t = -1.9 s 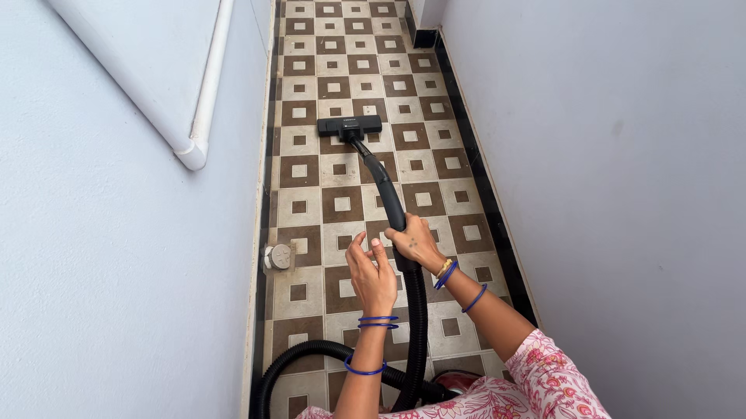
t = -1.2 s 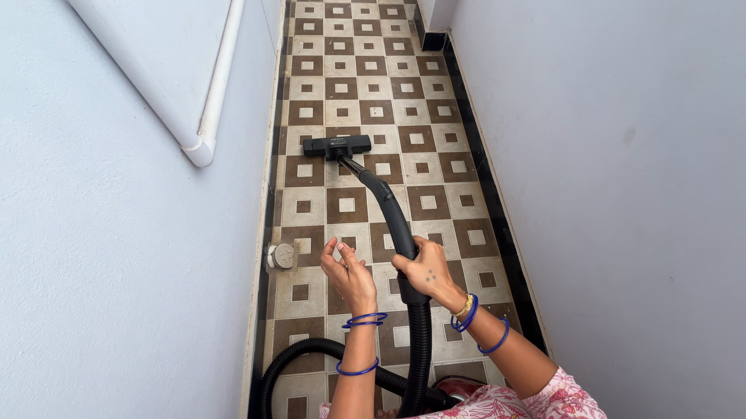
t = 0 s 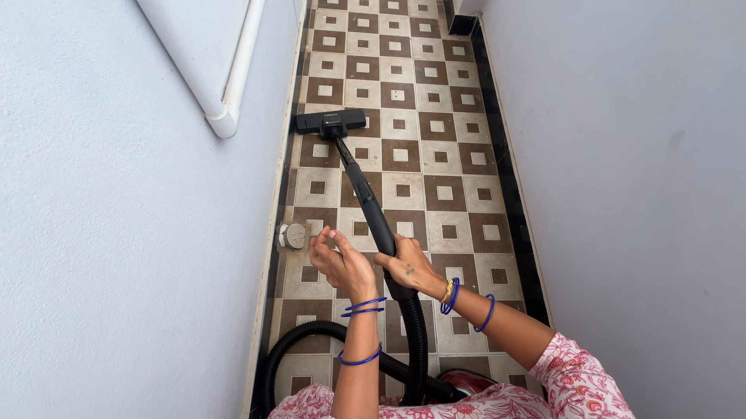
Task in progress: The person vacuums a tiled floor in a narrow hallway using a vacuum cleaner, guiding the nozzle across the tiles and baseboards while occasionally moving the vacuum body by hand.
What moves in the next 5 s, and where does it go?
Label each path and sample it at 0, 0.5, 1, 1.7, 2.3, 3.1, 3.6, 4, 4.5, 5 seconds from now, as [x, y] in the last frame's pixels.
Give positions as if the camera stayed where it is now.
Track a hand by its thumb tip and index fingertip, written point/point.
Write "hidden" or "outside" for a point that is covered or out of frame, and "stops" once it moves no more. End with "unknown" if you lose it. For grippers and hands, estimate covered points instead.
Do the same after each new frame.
black vacuum wand with floor nozzle and hose: [364, 196] [384, 247] [385, 191] [401, 225] [410, 238] [393, 245] [425, 240] [466, 253] [536, 288] [503, 220]
left hand: [332, 233]/[328, 231] [320, 235]/[320, 234] [328, 232]/[328, 233] [295, 241]/[301, 242] [295, 242]/[299, 240] [305, 243]/[311, 236] [314, 242]/[319, 237] [302, 242]/[306, 243] [310, 244]/[314, 240] [338, 236]/[341, 234]
right hand: [378, 256]/[388, 255] [424, 347]/[432, 340] [403, 255]/[414, 253] [429, 313]/[438, 310] [453, 350]/[456, 330] [438, 337]/[443, 326] [517, 321]/[518, 305] [572, 346]/[571, 334] outside/[633, 417] [554, 316]/[563, 303]

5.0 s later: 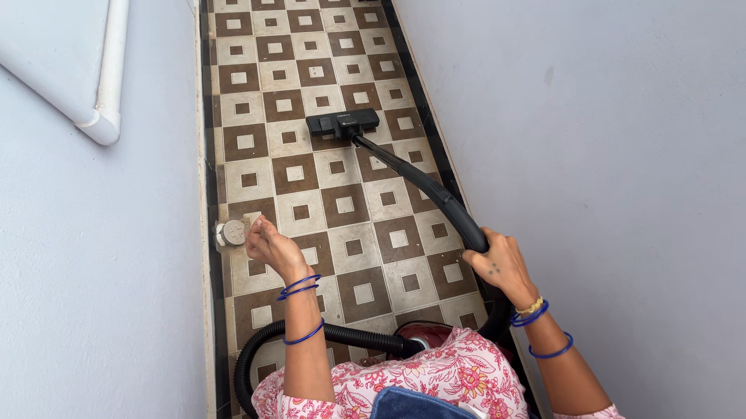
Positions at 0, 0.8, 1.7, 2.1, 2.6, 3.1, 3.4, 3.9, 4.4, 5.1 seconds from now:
black vacuum wand with floor nozzle and hose: [414, 176] [356, 176] [354, 196] [348, 206] [349, 207] [355, 198] [366, 206] [336, 208] [310, 269] [328, 271]
left hand: [260, 222]/[265, 219] [361, 226]/[353, 227] [371, 318]/[337, 294] [384, 377]/[349, 347] [395, 391]/[346, 364] [389, 391]/[359, 367] [403, 399]/[380, 396] [386, 380]/[357, 373] [367, 380]/[349, 377] [353, 373]/[343, 359]
right hand: [468, 253]/[477, 241] [351, 219]/[365, 224] [350, 223]/[355, 232] [341, 227]/[347, 235] [339, 218]/[348, 223] [351, 226]/[355, 218] [365, 228]/[368, 219] [377, 266]/[379, 259] [458, 385]/[447, 338] [453, 382]/[445, 335]

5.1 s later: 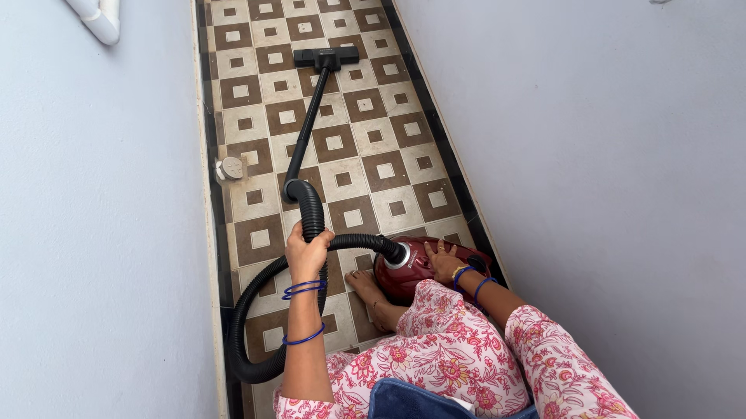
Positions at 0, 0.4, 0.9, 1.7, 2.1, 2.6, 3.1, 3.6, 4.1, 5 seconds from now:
black vacuum wand with floor nozzle and hose: [302, 142] [311, 153] [315, 149] [325, 165] [336, 178] [338, 179] [336, 182] [344, 190] [353, 191] [353, 195]
red vacuum cleaner body: [429, 270] [429, 270] [429, 270] [438, 284] [436, 285] [439, 287] [459, 333] [490, 397] outside outside
left hand: [329, 234]/[321, 226] [338, 237]/[324, 227] [341, 240]/[324, 228] [338, 257]/[319, 241] [349, 260]/[334, 248] [352, 262]/[335, 248] [343, 269]/[331, 262] [348, 277]/[338, 269] [358, 278]/[350, 270] [371, 292]/[362, 283]
right hand: [434, 279]/[427, 241] [437, 290]/[426, 238] [430, 293]/[439, 252] [429, 288]/[437, 248] [426, 288]/[434, 246] [428, 289]/[435, 247] [446, 341]/[455, 300] [478, 413]/[497, 373] outside/[523, 415] [428, 303]/[426, 307]

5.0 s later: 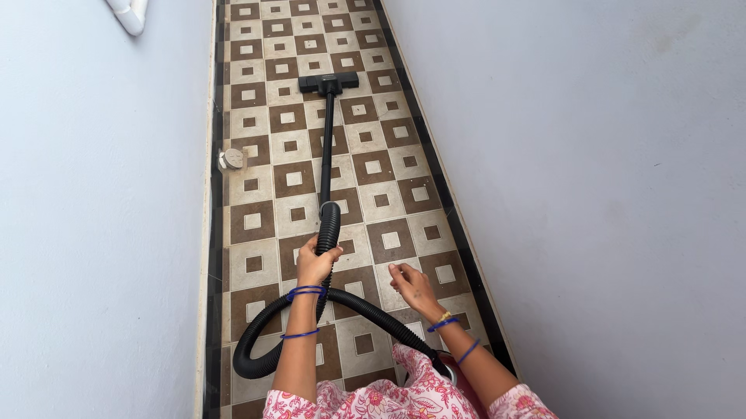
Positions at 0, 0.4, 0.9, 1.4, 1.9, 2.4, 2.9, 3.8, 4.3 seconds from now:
black vacuum wand with floor nozzle and hose: [326, 163] [324, 175] [322, 177] [313, 173] [325, 175] [355, 160] [332, 140] [315, 147] [282, 143]
left hand: [339, 251]/[333, 244] [344, 272]/[332, 261] [341, 260]/[315, 243] [331, 255]/[314, 254] [330, 257]/[317, 256] [298, 274]/[281, 263] [362, 296]/[334, 268] [354, 272]/[340, 260] [328, 265]/[318, 260]
right hand: [391, 266]/[393, 274] [341, 213]/[329, 224] [335, 218]/[331, 228] [339, 211]/[320, 229] [347, 211]/[341, 221] [337, 207]/[374, 204] [329, 188]/[352, 146] [326, 203]/[338, 196] [294, 189]/[306, 177]

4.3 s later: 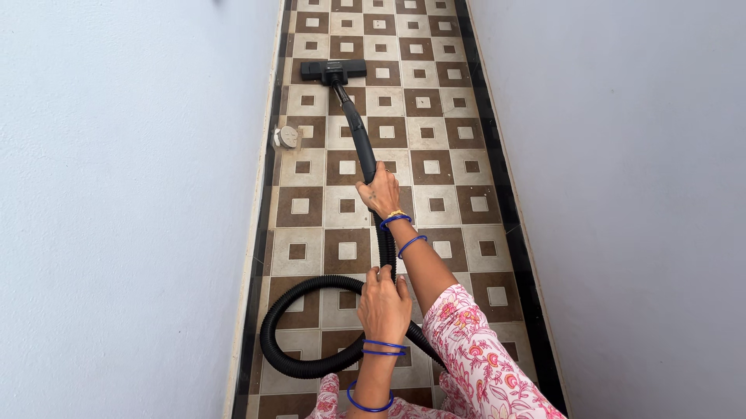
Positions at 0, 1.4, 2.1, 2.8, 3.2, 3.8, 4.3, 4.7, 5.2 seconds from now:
black vacuum wand with floor nozzle and hose: [358, 130] [362, 149] [389, 207] [394, 145] [404, 174] [432, 208] [427, 139] [445, 184] [470, 202]
left hand: [400, 278]/[387, 269] [398, 280]/[380, 269] [398, 281]/[379, 269] [399, 280]/[381, 270] [403, 282]/[385, 270] [412, 285]/[395, 272] stops
right hand: [363, 183]/[376, 171] [382, 207]/[394, 194] [429, 302]/[442, 286] [416, 215]/[429, 200] [423, 249]/[439, 236] [471, 304]/[485, 282] [431, 202]/[447, 193] [458, 263]/[477, 251] [493, 292]/[511, 278]

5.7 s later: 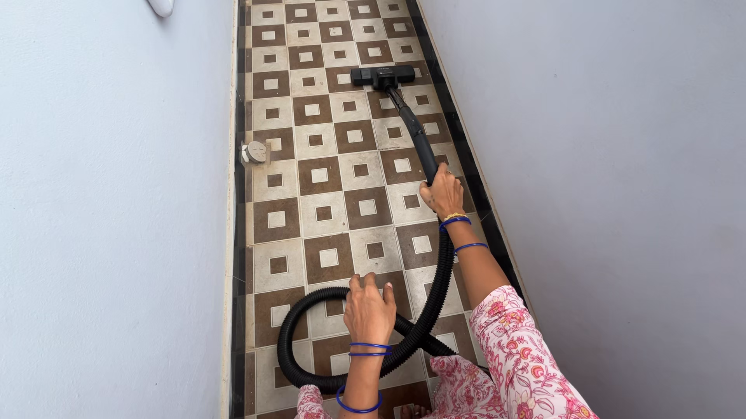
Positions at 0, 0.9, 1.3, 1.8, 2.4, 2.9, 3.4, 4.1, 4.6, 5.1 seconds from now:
black vacuum wand with floor nozzle and hose: [414, 128] [462, 223] [463, 176] [456, 134] [444, 199] [429, 231] [420, 260] [408, 286] [417, 305] [416, 287]
left hand: [388, 284]/[370, 276] [388, 286]/[372, 277] [391, 286]/[375, 277] [391, 287]/[374, 278] [407, 291]/[389, 279] [408, 286]/[399, 292] [399, 328]/[391, 329] outside/[382, 389] outside/[393, 367] outside/[389, 350]
right hand: [425, 183]/[440, 173] [498, 321]/[515, 306] [485, 255]/[499, 245] [461, 186]/[478, 176] [447, 272]/[467, 263] [418, 301]/[441, 294] [413, 333]/[435, 320] [400, 349]/[419, 328] [407, 376]/[432, 355] [396, 349]/[414, 340]

